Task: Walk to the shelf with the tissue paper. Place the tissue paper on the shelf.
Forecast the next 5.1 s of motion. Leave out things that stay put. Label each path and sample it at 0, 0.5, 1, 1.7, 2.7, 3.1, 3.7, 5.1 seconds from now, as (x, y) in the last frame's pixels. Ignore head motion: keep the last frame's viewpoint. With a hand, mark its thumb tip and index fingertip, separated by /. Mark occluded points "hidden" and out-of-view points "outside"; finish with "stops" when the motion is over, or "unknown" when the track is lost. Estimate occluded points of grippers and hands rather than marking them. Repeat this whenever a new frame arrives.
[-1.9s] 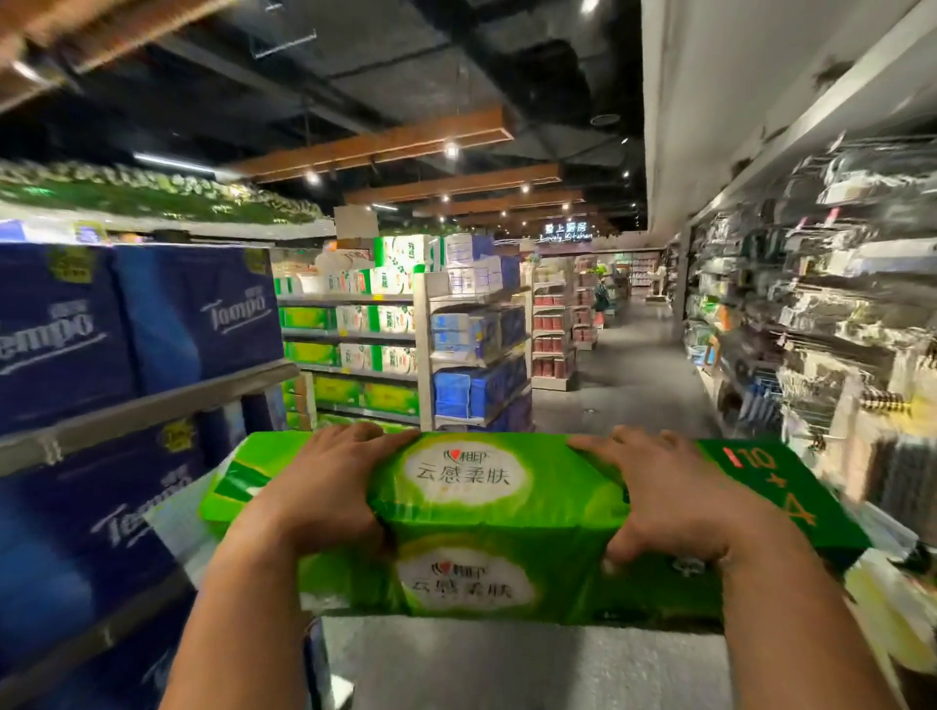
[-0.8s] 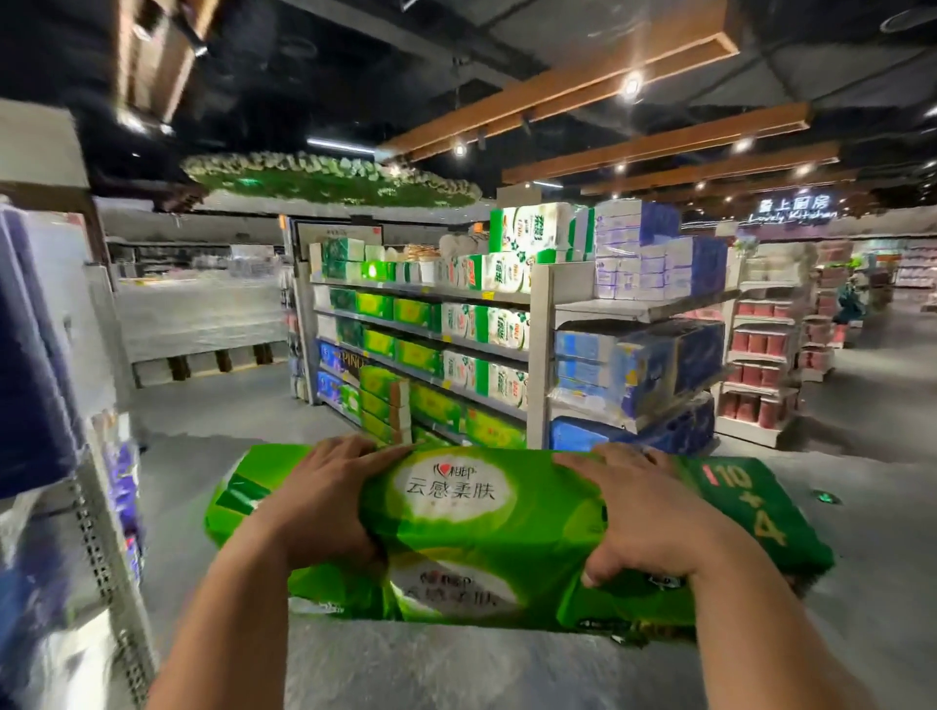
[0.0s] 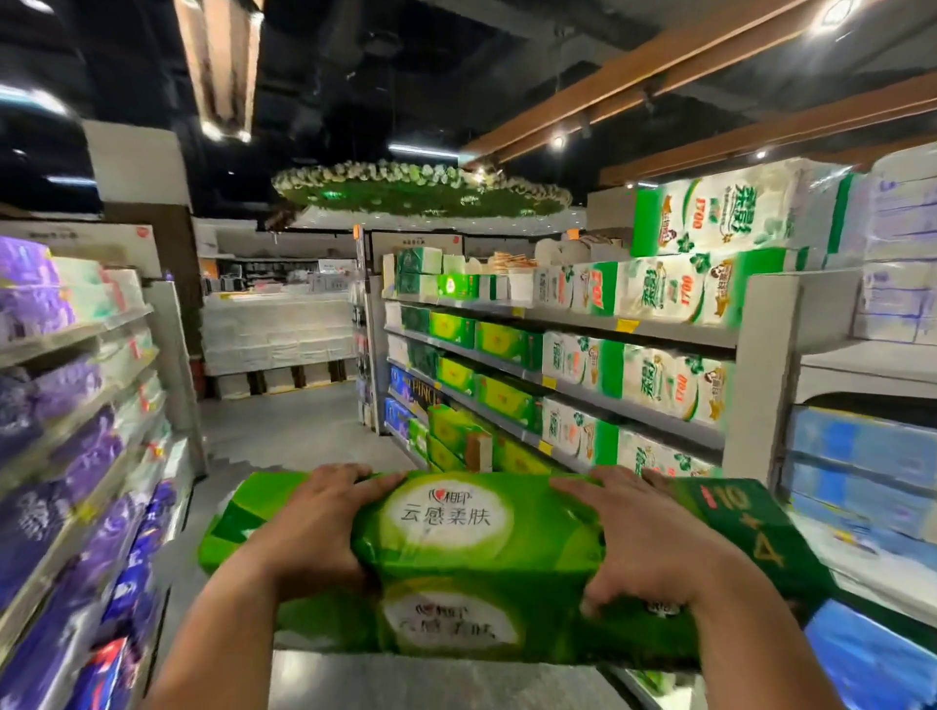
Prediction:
green tissue paper pack: (505, 564) (403, 385) (370, 349) (374, 315) (422, 272) (424, 274) stops
left hand: (382, 588)/(406, 463) (349, 395)/(360, 346) (336, 354)/(346, 324) (355, 322)/(363, 300) (418, 280)/(421, 260) (423, 281)/(432, 263) (425, 282)/(439, 271) (426, 280)/(438, 272)
right hand: (575, 605)/(549, 461) (432, 396)/(427, 344) (386, 357)/(389, 324) (385, 323)/(388, 299) (432, 281)/(434, 260) (435, 282)/(439, 262) (432, 281)/(445, 271) (435, 284)/(450, 273)

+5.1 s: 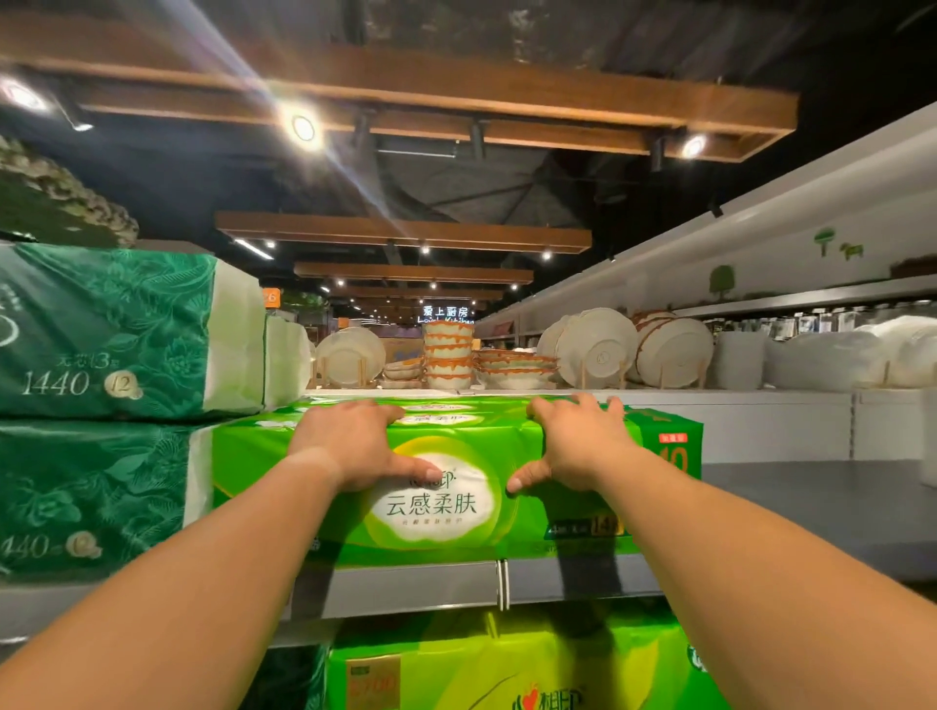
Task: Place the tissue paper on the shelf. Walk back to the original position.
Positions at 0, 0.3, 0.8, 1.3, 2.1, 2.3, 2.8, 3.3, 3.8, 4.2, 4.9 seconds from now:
green tissue paper pack: (461, 486) (462, 493) outside hidden hidden hidden hidden hidden hidden hidden hidden
left hand: (459, 476)/(410, 409) (517, 467)/(493, 397) outside unknown
right hand: (502, 488)/(530, 411) (587, 479)/(622, 425) outside unknown

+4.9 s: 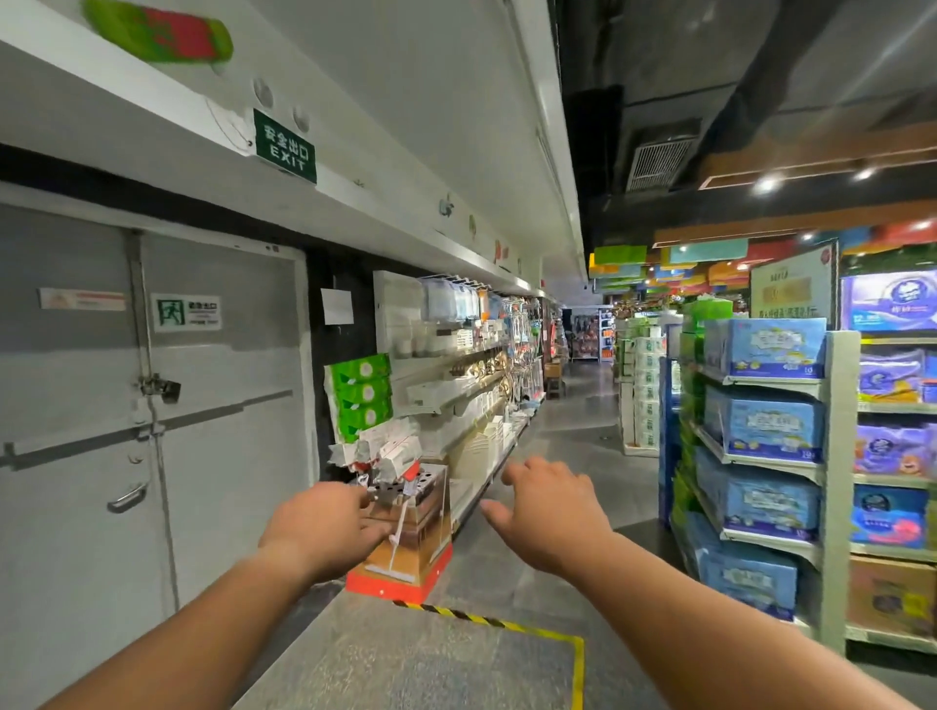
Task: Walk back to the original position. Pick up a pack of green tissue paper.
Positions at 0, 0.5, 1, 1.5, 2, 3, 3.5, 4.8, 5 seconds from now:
left hand: (396, 522)/(372, 521) (463, 431)/(449, 425) (462, 412)/(448, 411) (445, 392)/(434, 391) (434, 380)/(424, 379) (383, 361)/(371, 352) (367, 366)/(351, 356) (369, 367)/(356, 357) (373, 365)/(361, 349)
right hand: (480, 496)/(504, 475) (485, 421)/(498, 416) (480, 405)/(486, 402) (457, 383)/(460, 381) (442, 372)/(443, 370) (391, 359)/(389, 350) (371, 363)/(366, 351) (378, 365)/(361, 354) (381, 363)/(365, 349)

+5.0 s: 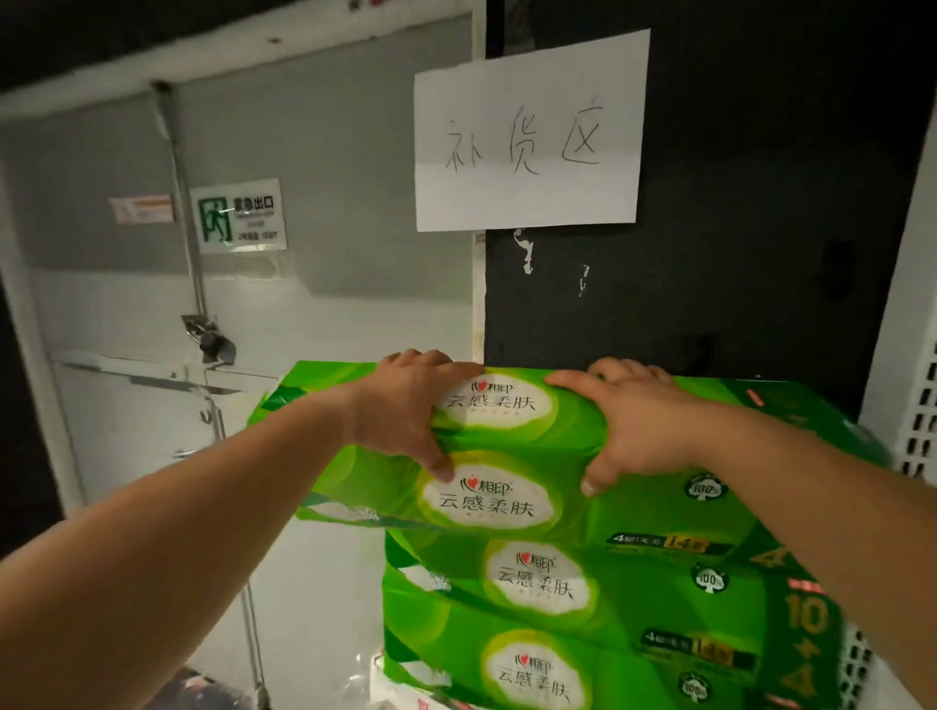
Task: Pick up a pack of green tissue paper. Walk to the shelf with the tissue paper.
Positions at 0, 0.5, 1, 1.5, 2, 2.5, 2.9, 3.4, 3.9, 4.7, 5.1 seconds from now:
green tissue paper pack: (549, 457) (8, 604) hidden hidden hidden outside outside hidden hidden hidden hidden
left hand: (455, 474)/(485, 364) outside unknown
right hand: (581, 493)/(549, 369) outside unknown

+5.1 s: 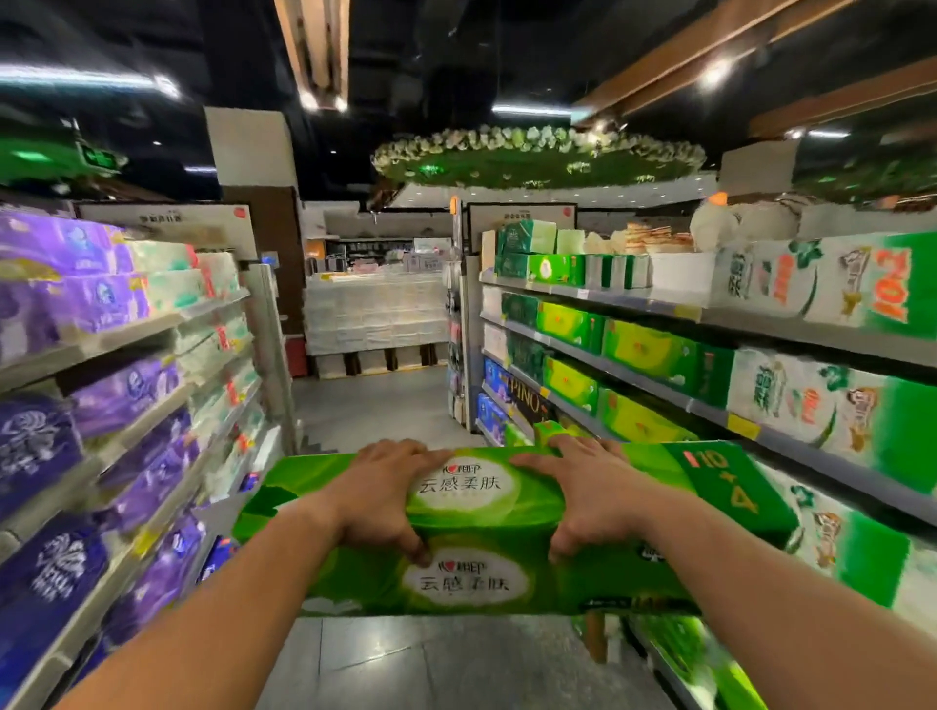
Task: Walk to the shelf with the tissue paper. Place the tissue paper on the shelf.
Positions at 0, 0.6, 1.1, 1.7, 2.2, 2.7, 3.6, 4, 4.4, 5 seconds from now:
green tissue paper pack: (509, 530) (461, 360) (497, 296) (530, 236) (562, 228) (580, 236) stops
left hand: (433, 554)/(452, 441) (430, 365)/(442, 325) (474, 304)/(483, 274) (512, 244)/(524, 218) (553, 236)/(561, 209) (575, 240)/(588, 218) (582, 249)/(594, 223) (583, 248)/(595, 224) (587, 240)/(594, 224) (585, 238)/(592, 221)
right hand: (549, 552)/(509, 444) (477, 368)/(467, 330) (503, 304)/(498, 274) (534, 245)/(532, 218) (565, 235)/(566, 210) (585, 239)/(592, 218) (602, 248)/(610, 219) (602, 248)/(609, 220) (599, 233)/(615, 221) (597, 232)/(612, 219)

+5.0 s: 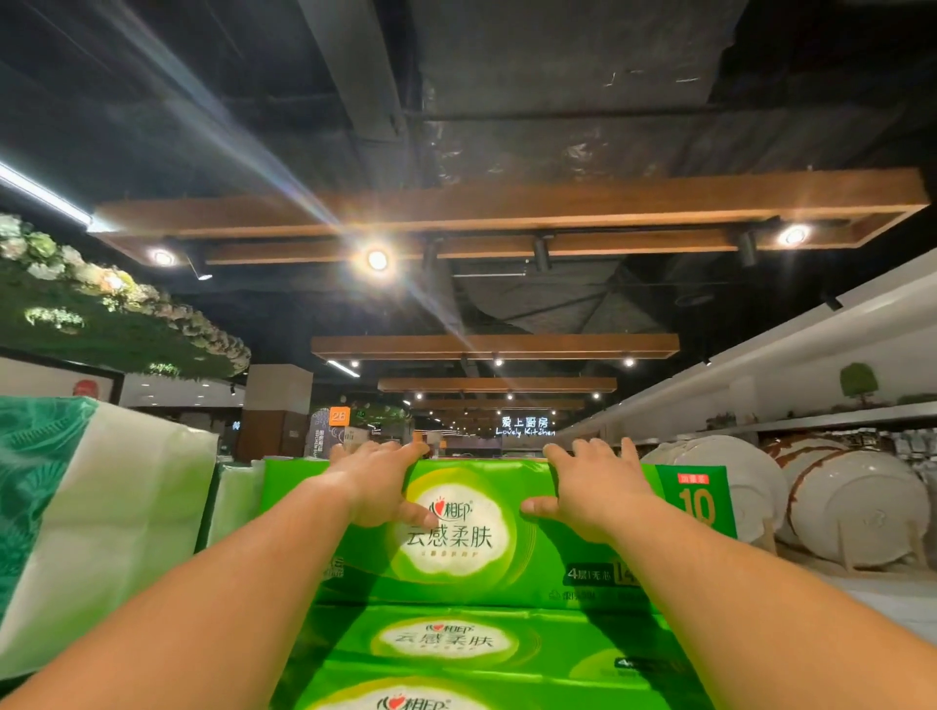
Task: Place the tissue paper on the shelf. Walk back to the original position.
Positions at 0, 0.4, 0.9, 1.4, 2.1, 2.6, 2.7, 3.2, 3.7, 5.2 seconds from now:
green tissue paper pack: (495, 531) (459, 545) (559, 587) hidden hidden hidden hidden hidden hidden hidden
left hand: (440, 522)/(430, 440) (447, 533)/(432, 436) outside unknown
right hand: (517, 498)/(545, 443) (436, 554)/(490, 480) outside unknown

